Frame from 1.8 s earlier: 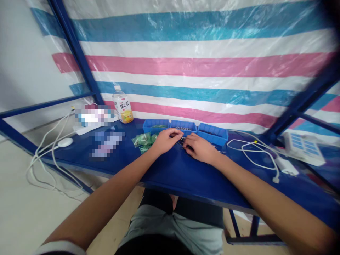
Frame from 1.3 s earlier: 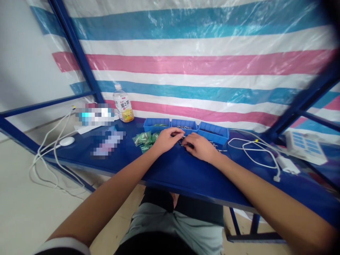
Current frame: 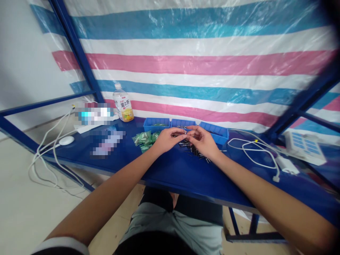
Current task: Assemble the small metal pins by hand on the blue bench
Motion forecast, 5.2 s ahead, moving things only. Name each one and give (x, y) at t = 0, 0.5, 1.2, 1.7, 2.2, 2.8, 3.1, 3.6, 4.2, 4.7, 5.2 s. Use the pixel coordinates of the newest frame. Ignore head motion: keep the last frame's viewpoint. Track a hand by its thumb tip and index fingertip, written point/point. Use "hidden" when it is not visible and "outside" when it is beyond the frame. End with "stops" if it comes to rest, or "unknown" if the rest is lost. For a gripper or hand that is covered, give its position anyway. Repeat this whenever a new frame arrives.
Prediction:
small metal pin: (186, 135) (186, 134) (187, 134) (188, 135) (186, 136) (187, 135) (187, 134) (186, 136) (185, 133) (189, 127) hidden
left hand: (186, 137)/(186, 133) (186, 135)/(186, 133) (186, 136)/(187, 135) (188, 137)/(188, 136) (185, 139)/(186, 138) (187, 138)/(187, 136) (186, 137)/(187, 136) (186, 138)/(187, 137) (184, 134)/(185, 134) (179, 135)/(182, 132) (179, 134)/(181, 133)
right hand: (186, 137)/(187, 129) (186, 138)/(185, 140) (185, 139)/(184, 143) (186, 140)/(187, 146) (184, 139)/(187, 147) (185, 141)/(186, 147) (186, 139)/(187, 146) (185, 139)/(185, 145) (186, 137)/(183, 144) (190, 125)/(189, 135) (188, 145)/(187, 140)

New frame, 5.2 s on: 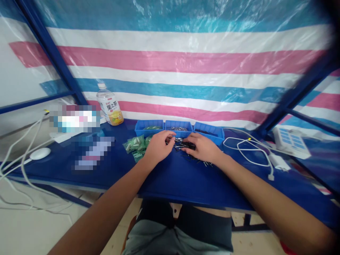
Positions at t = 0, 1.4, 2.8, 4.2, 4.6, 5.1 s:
left hand: (175, 138)/(177, 136) (184, 142)/(188, 129) (186, 139)/(186, 136) (184, 135)/(184, 134) (186, 138)/(185, 137) (180, 129)/(183, 131)
right hand: (184, 148)/(183, 143) (186, 141)/(186, 143) (185, 141)/(185, 148) (183, 144)/(182, 144) (188, 136)/(186, 135) (184, 142)/(181, 143)

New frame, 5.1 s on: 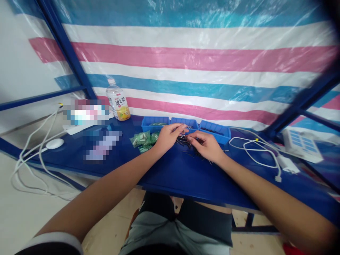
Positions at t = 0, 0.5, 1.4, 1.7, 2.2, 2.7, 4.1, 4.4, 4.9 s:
small metal pin: (186, 135) (189, 131) (192, 133) (194, 124) hidden hidden hidden hidden hidden
left hand: (186, 126)/(189, 128) (188, 132)/(188, 131) (191, 137)/(191, 132) (184, 130)/(185, 125) (184, 129)/(185, 125) (185, 132)/(186, 124) (192, 135)/(194, 133) (191, 134)/(193, 132) (191, 137)/(191, 135)
right hand: (189, 139)/(186, 140) (192, 136)/(188, 131) (190, 138)/(190, 137) (193, 129)/(194, 135) (187, 146)/(183, 147) (192, 139)/(190, 138) (190, 137)/(189, 141) stops

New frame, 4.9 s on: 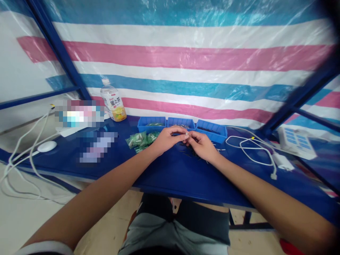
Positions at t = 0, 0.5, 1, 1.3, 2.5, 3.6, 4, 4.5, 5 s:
small metal pin: hidden hidden hidden hidden hidden (181, 138) (187, 133) stops
left hand: (188, 137)/(188, 134) (187, 135)/(188, 134) (189, 139)/(191, 135) (187, 138)/(190, 134) (180, 128)/(182, 127) (183, 130)/(184, 129) (186, 136)/(187, 133) (184, 134)/(186, 132) (185, 133)/(187, 131)
right hand: (186, 137)/(184, 142) (184, 139)/(184, 147) (186, 137)/(185, 143) (187, 137)/(183, 137) (179, 152)/(174, 148) (186, 141)/(183, 139) (190, 133)/(192, 130) (186, 137)/(189, 133) (185, 138)/(183, 140)

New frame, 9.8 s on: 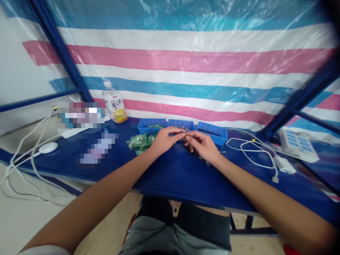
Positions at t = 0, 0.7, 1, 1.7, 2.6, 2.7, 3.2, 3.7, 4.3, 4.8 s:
small metal pin: (185, 135) (186, 133) (186, 133) (186, 138) (188, 136) (188, 136) (191, 130) hidden hidden hidden
right hand: (187, 138)/(184, 136) (188, 136)/(186, 131) (189, 135)/(186, 132) (185, 141)/(185, 141) (186, 138)/(185, 139) (187, 138)/(185, 138) (195, 129)/(192, 131) (188, 140)/(185, 139) (187, 145)/(181, 141) (189, 138)/(187, 130)

